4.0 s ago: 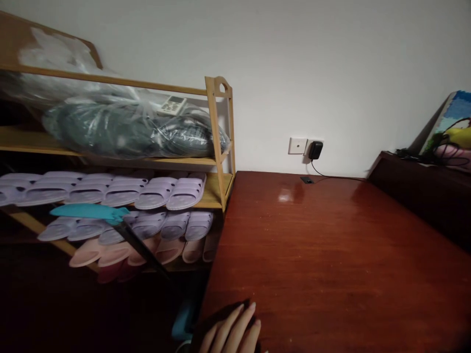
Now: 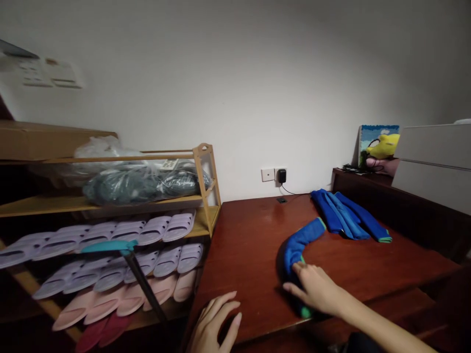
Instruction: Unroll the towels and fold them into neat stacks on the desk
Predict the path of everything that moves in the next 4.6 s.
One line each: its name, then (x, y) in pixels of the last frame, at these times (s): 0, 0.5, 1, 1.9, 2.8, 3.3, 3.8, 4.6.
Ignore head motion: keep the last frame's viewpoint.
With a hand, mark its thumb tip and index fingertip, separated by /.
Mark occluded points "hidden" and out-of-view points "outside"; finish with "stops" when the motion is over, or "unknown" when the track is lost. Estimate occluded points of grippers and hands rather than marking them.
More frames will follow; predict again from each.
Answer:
blue towel with green trim: (296, 251) (286, 276) (284, 285) (272, 283) (283, 291) (290, 300) (261, 284) (256, 278)
left hand: (239, 314)/(241, 304) (290, 329)/(286, 290) (269, 329)/(264, 298) outside/(261, 325) (241, 347)/(262, 311) (219, 336)/(235, 321) (219, 278)/(219, 285) (238, 308)/(237, 278)
right hand: (292, 281)/(295, 275) (331, 231)/(332, 223) (302, 232)/(291, 226) (314, 263)/(303, 245) (336, 282)/(324, 262) (358, 292)/(351, 291) (280, 223)/(280, 220) (270, 258)/(268, 237)

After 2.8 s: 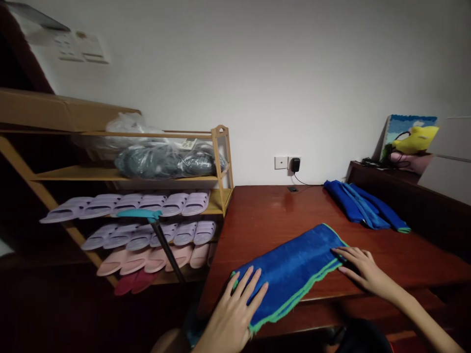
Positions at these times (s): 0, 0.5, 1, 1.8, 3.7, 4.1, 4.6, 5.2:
blue towel with green trim: (291, 272) (297, 280) (269, 263) (266, 258) (290, 257) (286, 253) (289, 254) (290, 258)
left hand: (250, 312)/(270, 285) (232, 299)/(247, 289) (233, 252)/(232, 258) (248, 280)/(248, 255) (227, 282)/(237, 257) (254, 236)/(249, 222) (248, 239)/(244, 224) (243, 241)/(240, 225)
right hand: (344, 272)/(333, 252) (367, 284)/(358, 282) (291, 211)/(291, 208) (279, 241)/(278, 222) (344, 246)/(347, 249) (315, 234)/(317, 223) (341, 241)/(341, 229) (353, 221)/(354, 216)

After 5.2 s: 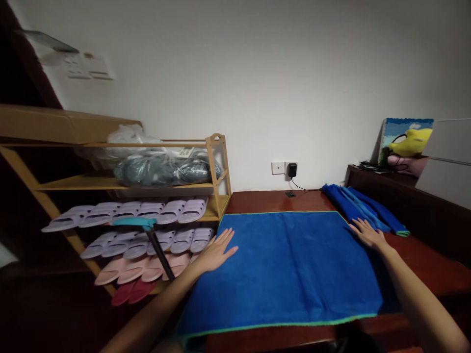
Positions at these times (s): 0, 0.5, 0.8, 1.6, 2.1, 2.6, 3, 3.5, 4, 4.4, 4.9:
blue towel with green trim: (286, 266) (284, 265) (285, 267) (290, 262) (293, 266) (293, 258) (288, 254) (293, 254) (289, 253) (291, 257) (295, 255)
left hand: (236, 248)/(235, 232) (241, 235)/(238, 226) (248, 228)/(244, 219) (250, 219)/(245, 212) unknown
right hand: (350, 226)/(352, 220) (327, 225)/(327, 216) (328, 228)/(330, 219) (322, 217)/(324, 211) (325, 214)/(329, 209) (324, 220)/(327, 212) (336, 237)/(335, 225) (330, 273)/(323, 248) (291, 350)/(276, 298) (312, 339)/(295, 296) (353, 313)/(339, 280)

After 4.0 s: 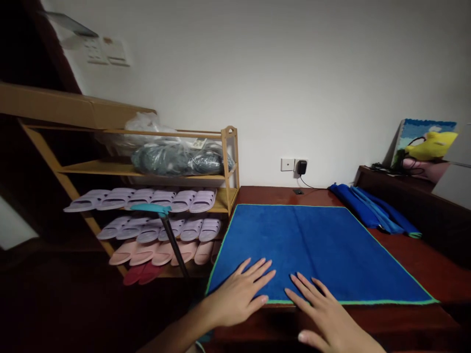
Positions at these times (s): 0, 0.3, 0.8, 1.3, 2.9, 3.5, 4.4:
blue towel with green trim: (303, 250) (305, 254) (307, 253) (305, 254) (304, 259) (306, 254) (292, 221)
left hand: (268, 304)/(281, 276) (269, 315)/(282, 279) (272, 329)/(288, 287) (270, 319)/(285, 283) (299, 199)/(296, 197) (274, 186)/(277, 186) (228, 171)/(229, 169)
right hand: (305, 343)/(290, 292) (326, 335)/(309, 292) (365, 314)/(351, 281) (404, 299)/(394, 275) unknown

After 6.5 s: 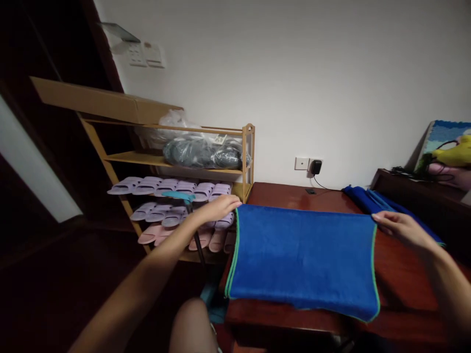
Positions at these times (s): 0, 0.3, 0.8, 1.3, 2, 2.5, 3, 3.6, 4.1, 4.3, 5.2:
blue towel with green trim: (305, 258) (300, 271) (296, 265) (294, 255) (292, 250) (293, 247) (293, 226) (289, 214) (289, 209) (289, 209) (286, 205)
left hand: (243, 203)/(240, 211) (250, 214)/(247, 218) (265, 219)/(266, 211) (275, 220)/(274, 210) (278, 226)/(269, 215) (274, 245)/(269, 228) (277, 237)/(272, 222) (278, 230)/(273, 218) (275, 220)/(270, 210) (275, 220)/(270, 209) (281, 208)/(274, 201)

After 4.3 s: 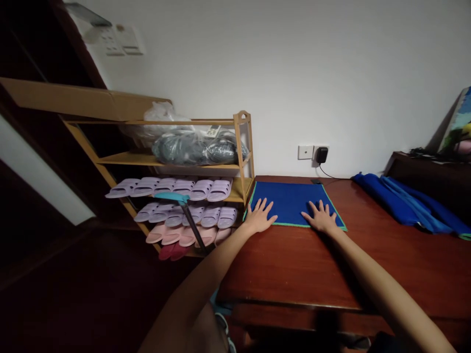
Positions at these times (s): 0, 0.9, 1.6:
blue towel with green trim: (293, 204) (290, 199) (288, 191)
left hand: (277, 217)/(272, 204) (284, 203)/(276, 196) (284, 203)/(277, 195)
right hand: (303, 211)/(310, 203) (295, 205)/(304, 199) (294, 205)/(300, 198)

